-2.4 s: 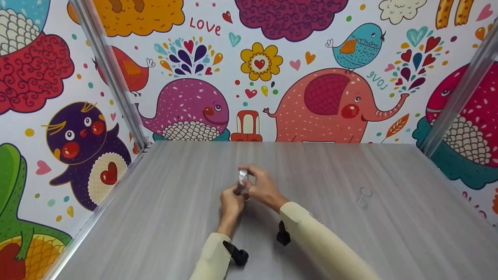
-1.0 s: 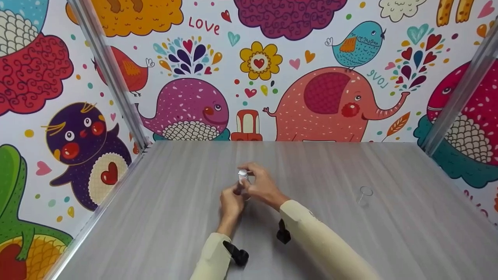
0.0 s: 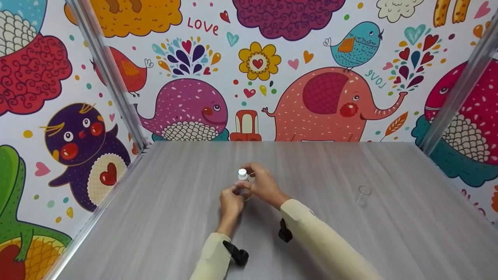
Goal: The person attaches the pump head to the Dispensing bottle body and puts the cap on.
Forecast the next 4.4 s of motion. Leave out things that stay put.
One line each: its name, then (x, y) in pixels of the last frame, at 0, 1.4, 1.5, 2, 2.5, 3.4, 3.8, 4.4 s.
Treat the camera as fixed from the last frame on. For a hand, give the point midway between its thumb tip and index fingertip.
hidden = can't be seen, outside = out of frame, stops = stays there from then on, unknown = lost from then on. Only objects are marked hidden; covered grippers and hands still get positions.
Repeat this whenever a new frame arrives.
right hand: (238, 180) (239, 179) (239, 179) (240, 181) (252, 184) (270, 187) (277, 187) (292, 188)

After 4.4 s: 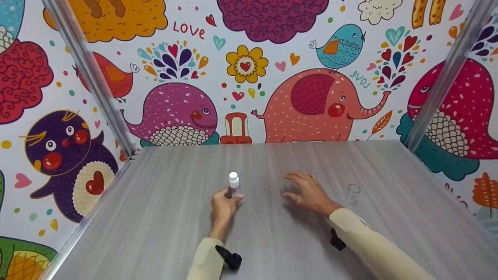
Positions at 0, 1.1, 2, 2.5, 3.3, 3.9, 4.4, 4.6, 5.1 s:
right hand: (283, 190) (308, 193) (325, 194) (332, 194) (343, 191) (348, 191) (348, 193) (348, 194) (349, 197)

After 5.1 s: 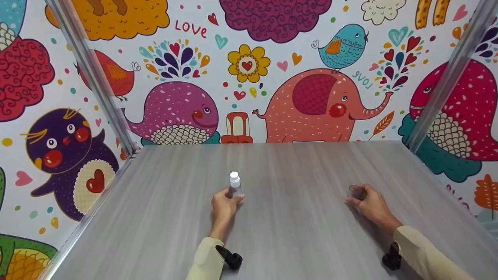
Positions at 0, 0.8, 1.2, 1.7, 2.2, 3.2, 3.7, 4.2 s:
clear plastic cap: (356, 193) (355, 189) (359, 186) (355, 184) (351, 183) (341, 183) (333, 183) (327, 184)
right hand: (350, 198) (349, 194) (355, 191) (350, 191) (346, 190) (338, 189) (330, 190) (323, 191)

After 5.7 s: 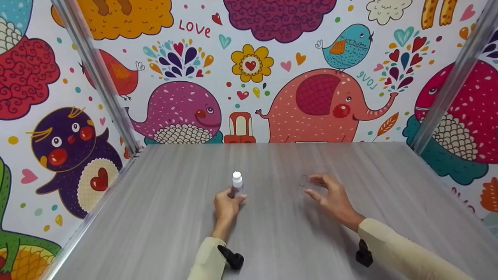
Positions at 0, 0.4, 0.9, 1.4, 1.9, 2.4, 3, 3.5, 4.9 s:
clear plastic cap: (309, 182) (304, 181) (299, 179) (292, 177) (285, 179) (276, 180) (272, 181) (268, 179) (253, 173)
right hand: (307, 190) (302, 188) (296, 186) (290, 184) (283, 186) (273, 186) (269, 186) (264, 184) (250, 177)

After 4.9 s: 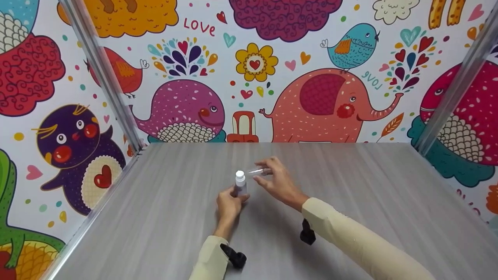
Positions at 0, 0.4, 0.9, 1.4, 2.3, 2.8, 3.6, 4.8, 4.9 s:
clear plastic cap: (256, 172) (252, 171) (247, 167) (244, 162) (240, 168) (240, 170) (239, 175) stops
right hand: (253, 176) (253, 174) (247, 170) (241, 165) (237, 172) (237, 175) (238, 179) stops

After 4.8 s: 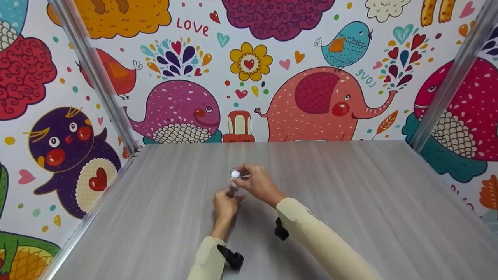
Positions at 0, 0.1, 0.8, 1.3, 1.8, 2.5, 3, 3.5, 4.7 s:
left hand: (241, 198) (241, 198) (241, 199) (240, 200) (238, 200) (206, 195) (196, 194) (196, 184) (203, 175)
right hand: (233, 179) (232, 179) (234, 181) (234, 182) (248, 187) (299, 190) (331, 179) (346, 167) (348, 161)

